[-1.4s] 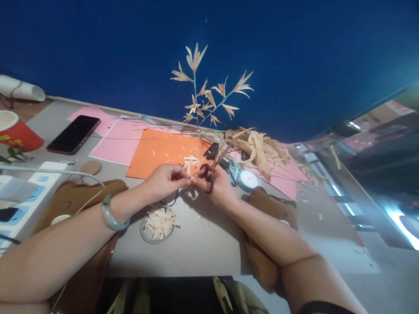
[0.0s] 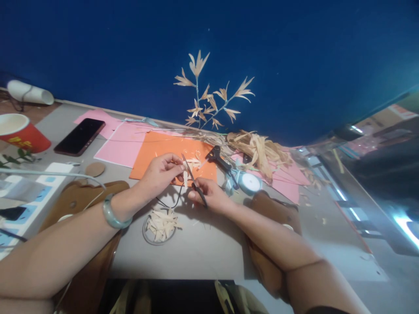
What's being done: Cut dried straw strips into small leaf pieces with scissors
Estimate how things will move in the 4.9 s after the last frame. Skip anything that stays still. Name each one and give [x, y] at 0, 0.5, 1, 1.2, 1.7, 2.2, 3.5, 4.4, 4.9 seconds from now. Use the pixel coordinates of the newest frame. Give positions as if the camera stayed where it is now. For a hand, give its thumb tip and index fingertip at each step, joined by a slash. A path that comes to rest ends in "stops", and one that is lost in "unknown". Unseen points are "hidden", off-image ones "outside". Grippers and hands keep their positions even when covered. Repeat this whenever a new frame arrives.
black-handled scissors: [193, 180] [193, 179] [193, 179] [193, 178] [193, 180] [193, 180] [216, 170] [211, 173] [211, 170]
left hand: [189, 166]/[182, 166] [189, 167]/[183, 167] [189, 166]/[182, 167] [189, 166]/[182, 167] [187, 164]/[182, 165] [188, 165]/[182, 166] [194, 182]/[190, 177] [193, 184]/[189, 170] [191, 170]/[185, 172]
right hand: [187, 195]/[200, 192] [187, 194]/[198, 195] [187, 193]/[199, 194] [186, 193]/[199, 194] [185, 196]/[197, 193] [185, 194]/[197, 196] [192, 184]/[203, 177] [190, 188]/[201, 181] [191, 185]/[201, 181]

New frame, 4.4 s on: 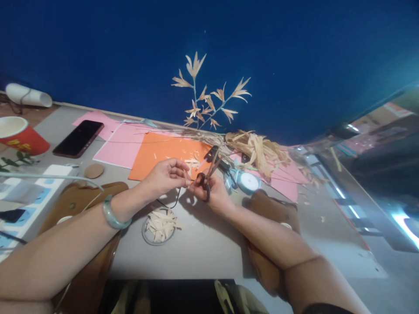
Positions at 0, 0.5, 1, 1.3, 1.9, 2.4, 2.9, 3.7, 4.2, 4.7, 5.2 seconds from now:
black-handled scissors: [209, 173] [209, 170] [192, 181] [192, 181] [191, 181] [198, 172] [213, 169] [195, 180] stops
pale dried straw strip: [190, 181] [188, 175] [185, 178] [185, 179] [185, 179] [185, 176] [186, 177] [181, 167] [178, 162] stops
left hand: [191, 184]/[188, 170] [189, 170]/[184, 172] [187, 168]/[183, 172] [187, 170]/[181, 173] [186, 170]/[180, 175] [185, 167]/[180, 169] [187, 171]/[181, 171] [187, 167]/[180, 166] [186, 165]/[178, 164] stops
right hand: [189, 188]/[199, 181] [189, 185]/[200, 181] [184, 199]/[198, 192] [184, 199]/[198, 194] [184, 198]/[199, 193] [187, 186]/[199, 186] [191, 187]/[200, 180] [187, 194]/[197, 188] [187, 197]/[197, 194] stops

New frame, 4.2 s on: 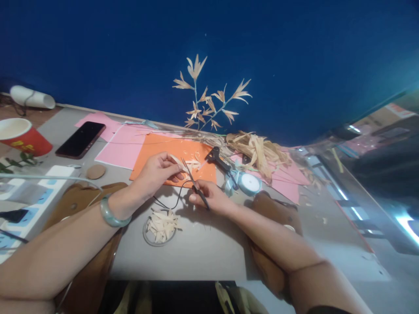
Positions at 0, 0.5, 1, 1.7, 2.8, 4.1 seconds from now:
black-handled scissors: [194, 182] [193, 181] [193, 181] [207, 170] [189, 158] [183, 159]
pale dried straw strip: [179, 163] [179, 163] [178, 162] [187, 199] hidden hidden
left hand: [188, 166]/[179, 165] [186, 166]/[178, 165] [185, 165]/[177, 165] [185, 206]/[185, 207] [171, 229]/[169, 221] [181, 182]/[178, 184]
right hand: [188, 198]/[198, 195] [187, 197]/[198, 196] [188, 197]/[200, 196] [194, 180]/[205, 184] [194, 167]/[196, 162] [188, 166]/[191, 163]

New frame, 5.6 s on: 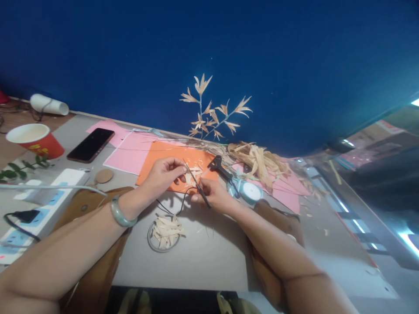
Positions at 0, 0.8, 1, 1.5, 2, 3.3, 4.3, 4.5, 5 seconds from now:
black-handled scissors: [196, 183] [204, 174] [209, 175] [210, 196] [217, 186] [197, 183] [220, 172] stops
pale dried straw strip: [188, 175] [188, 176] [192, 181] [197, 187] [196, 182] [190, 175] [196, 183] stops
left hand: [188, 168]/[186, 170] [189, 169]/[185, 170] [193, 176]/[190, 175] [198, 177]/[194, 189] [200, 188]/[196, 188] [192, 170]/[187, 172] [195, 187]/[193, 186] stops
right hand: [190, 199]/[203, 193] [193, 187]/[204, 187] [191, 189]/[200, 185] [203, 185]/[205, 183] [201, 186]/[209, 179] [191, 196]/[197, 198] [198, 186]/[207, 180] stops

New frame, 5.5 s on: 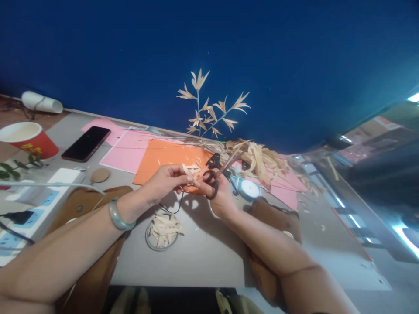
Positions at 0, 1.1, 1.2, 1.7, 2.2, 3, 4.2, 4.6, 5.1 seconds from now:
black-handled scissors: [221, 171] [195, 183] [195, 183] [194, 183] [194, 182] [194, 183] [205, 163] [196, 153] [206, 154]
pale dried straw strip: [190, 177] [179, 161] [179, 161] [178, 161] [179, 161] [180, 163] hidden hidden hidden
left hand: [195, 177]/[190, 180] [187, 166]/[184, 168] [186, 166]/[184, 168] [186, 166]/[184, 169] [185, 165]/[184, 169] [185, 170]/[183, 173] [162, 227]/[157, 229] [159, 225]/[158, 224] [158, 228]/[159, 223]
right hand: [195, 182]/[206, 178] [187, 198]/[200, 194] [187, 198]/[201, 194] [186, 200]/[201, 195] [188, 197]/[199, 194] [188, 198]/[201, 196] [204, 170]/[206, 166] [199, 158]/[201, 157] [198, 159]/[208, 156]

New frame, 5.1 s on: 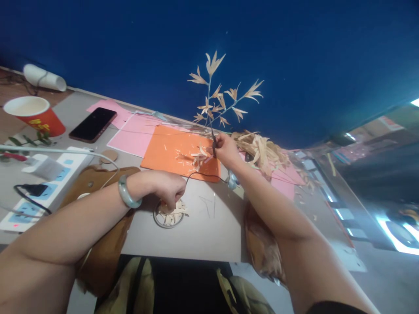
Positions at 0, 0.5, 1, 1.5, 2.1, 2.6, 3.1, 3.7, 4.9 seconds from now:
black-handled scissors: [214, 142] [220, 156] [216, 162] [229, 148] [201, 136] [201, 135] [219, 143] [209, 178] [204, 163]
left hand: [168, 207]/[169, 203] [177, 192]/[179, 196] [168, 194]/[172, 197] [168, 197]/[169, 200] [173, 200]/[174, 199] [193, 175]/[191, 175] [202, 160]/[206, 158] [201, 156]/[196, 158] [196, 147]/[193, 154]
right hand: [206, 147]/[216, 144] [204, 169]/[214, 165] [198, 176]/[208, 171] [212, 159]/[222, 155] [202, 142]/[204, 140] [203, 142]/[204, 139] [205, 141]/[214, 141] [195, 175]/[201, 174] [196, 177]/[208, 175]

